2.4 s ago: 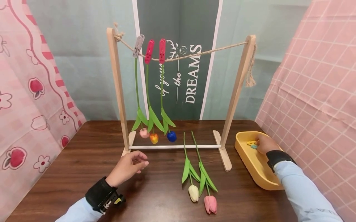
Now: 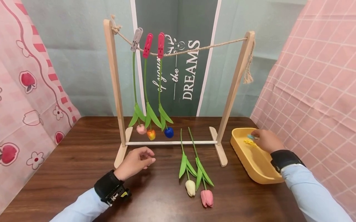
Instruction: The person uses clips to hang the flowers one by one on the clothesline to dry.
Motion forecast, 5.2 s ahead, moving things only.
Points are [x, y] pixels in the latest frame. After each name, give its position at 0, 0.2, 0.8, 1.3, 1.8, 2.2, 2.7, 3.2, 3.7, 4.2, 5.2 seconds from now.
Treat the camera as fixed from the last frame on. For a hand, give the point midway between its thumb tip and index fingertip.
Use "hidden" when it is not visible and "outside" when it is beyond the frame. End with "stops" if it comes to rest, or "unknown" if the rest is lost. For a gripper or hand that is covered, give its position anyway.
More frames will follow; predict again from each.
cream white tulip: [185, 163] [185, 163] [185, 163] [185, 163] [185, 163] [185, 163] [185, 163] [186, 163] [186, 163] [186, 160] [186, 149]
light blue clip: [251, 138] [250, 135] [247, 132] [243, 130] [235, 129] [228, 130] [219, 133] [213, 136] [210, 135] [211, 126] [211, 101]
left hand: [157, 160] [159, 160] [167, 159] [173, 156] [180, 154] [184, 153] [186, 151] [187, 151] [188, 151] [190, 148] [191, 138]
right hand: [258, 139] [256, 137] [254, 134] [249, 132] [242, 130] [234, 131] [227, 135] [219, 137] [217, 136] [219, 127] [220, 101]

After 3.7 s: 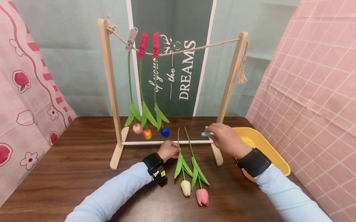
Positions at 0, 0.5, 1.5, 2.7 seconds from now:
cream white tulip: [181, 162] [182, 160] [181, 148] [176, 121]
light blue clip: [206, 134] [207, 126] [206, 101] [195, 53]
left hand: [184, 150] [186, 147] [187, 137] [183, 116]
right hand: [212, 135] [214, 126] [214, 100] [205, 51]

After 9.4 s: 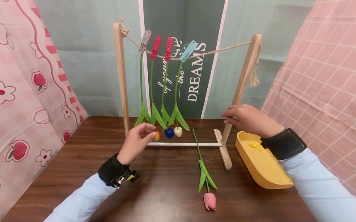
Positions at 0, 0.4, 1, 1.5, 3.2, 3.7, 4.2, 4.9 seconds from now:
yellow clip: [256, 146] [256, 146] [256, 146] [256, 146] [256, 146] hidden hidden [260, 139]
left hand: [158, 132] [156, 137] [154, 139] [151, 143] [148, 152] [148, 154] [148, 155] [156, 155]
right hand: [228, 121] [234, 127] [247, 133] [255, 139] unknown

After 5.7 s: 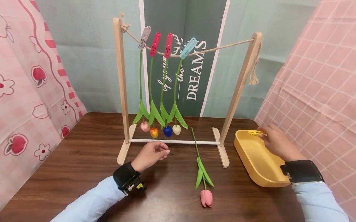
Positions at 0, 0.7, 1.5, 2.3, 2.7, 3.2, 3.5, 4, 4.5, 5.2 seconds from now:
pink tulip: [200, 165] [200, 165] [200, 165] [201, 165] [202, 162] [205, 156] [206, 151] [207, 141] [208, 126] [205, 107]
yellow clip: [256, 133] [246, 133] [235, 138] [234, 140] [232, 136] [236, 126] [235, 120] [236, 107] [237, 87] [233, 55]
left hand: [172, 152] [190, 150] [201, 151] [205, 155] [207, 150] [213, 143] [215, 139] [218, 132] [219, 117] [215, 100]
right hand: [265, 135] [255, 135] [244, 140] [242, 142] [242, 137] [246, 127] [245, 120] [247, 107] [250, 84] [245, 51]

